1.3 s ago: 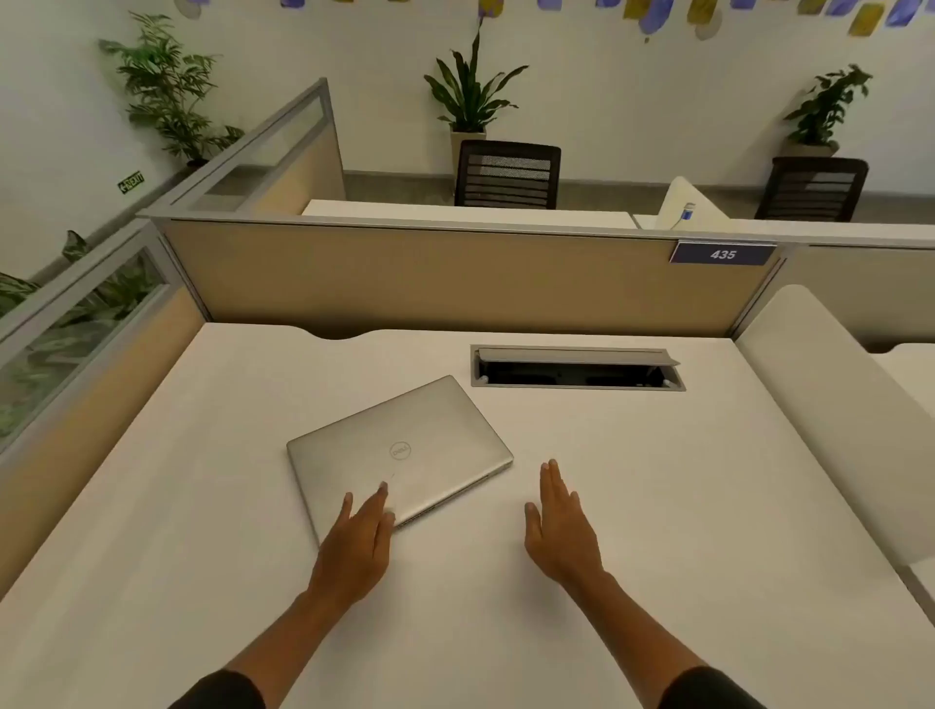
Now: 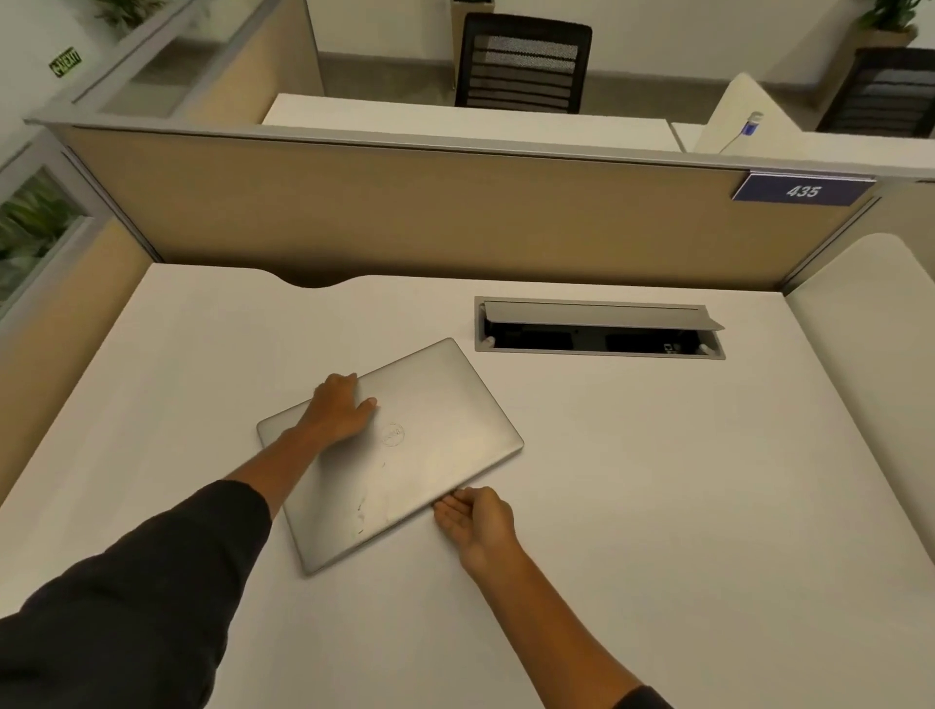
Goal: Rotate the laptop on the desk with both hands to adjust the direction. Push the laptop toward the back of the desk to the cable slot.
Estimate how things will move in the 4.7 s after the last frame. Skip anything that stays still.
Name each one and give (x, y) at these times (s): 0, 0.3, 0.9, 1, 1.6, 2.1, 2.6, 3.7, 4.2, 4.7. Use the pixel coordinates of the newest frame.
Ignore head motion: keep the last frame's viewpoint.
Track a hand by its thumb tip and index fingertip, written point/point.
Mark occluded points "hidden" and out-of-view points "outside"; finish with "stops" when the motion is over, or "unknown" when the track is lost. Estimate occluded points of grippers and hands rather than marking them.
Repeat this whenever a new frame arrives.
silver Dell laptop: (393, 439) (392, 438) (394, 446) (396, 448) (437, 453) (444, 454) (444, 455) (443, 454) (438, 461) (463, 460)
left hand: (372, 404)/(349, 391) (356, 403)/(349, 383) (329, 424)/(340, 422) (330, 430)/(341, 420) (363, 493)/(362, 478) (375, 501)/(379, 484) (368, 439)/(377, 432) (377, 378)/(369, 358) (355, 402)/(351, 410) (358, 430)/(352, 431)
right hand: (458, 502)/(446, 498) (460, 499)/(447, 496) (480, 469)/(466, 476) (484, 461)/(471, 472) (510, 411)/(516, 417) (508, 407)/(515, 416) (518, 480)/(520, 495) (523, 522)/(532, 517) (534, 501)/(544, 498) (567, 459)/(572, 459)

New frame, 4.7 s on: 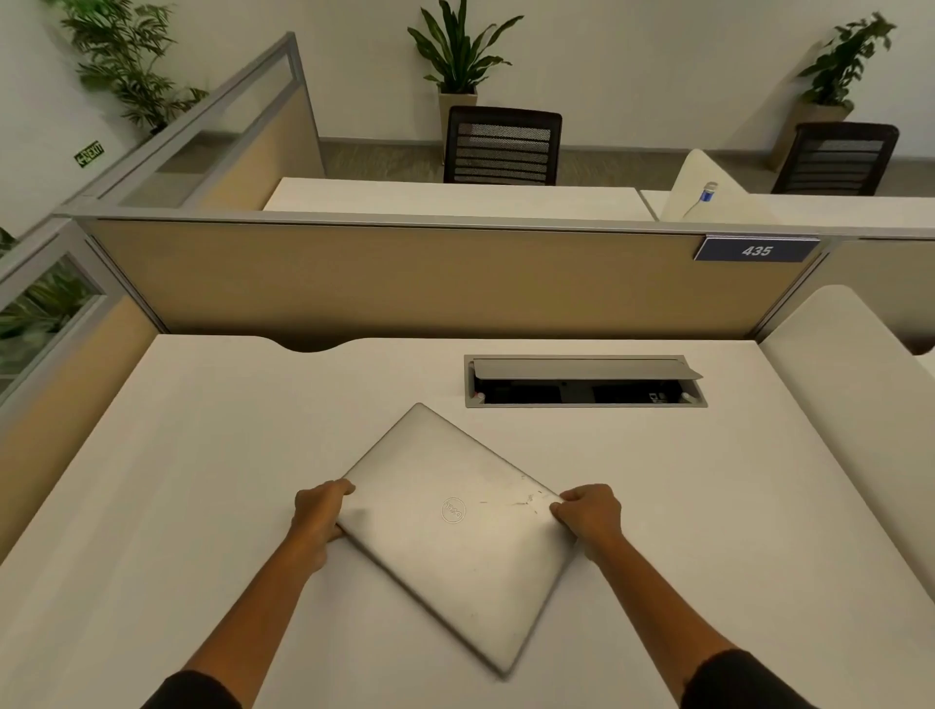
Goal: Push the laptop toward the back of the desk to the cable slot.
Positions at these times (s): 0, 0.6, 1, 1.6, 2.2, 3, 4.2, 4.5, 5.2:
silver Dell laptop: (454, 517) (476, 516) (476, 516) (475, 517) (482, 512) (498, 489) stops
left hand: (351, 491)/(346, 493) (368, 547)/(366, 545) (376, 546)/(356, 547) (391, 478)/(375, 476) (390, 454)/(376, 477) (381, 436)/(400, 469) (383, 437)/(405, 467) (402, 450)/(404, 481) (419, 531)/(382, 493)
right hand: (558, 513)/(564, 513) (562, 471)/(564, 465) (557, 477)/(564, 458) (566, 554)/(579, 559) (577, 509)/(603, 548) (588, 470)/(594, 506) (585, 470)/(590, 492) (572, 484)/(594, 492) (568, 521)/(612, 486)

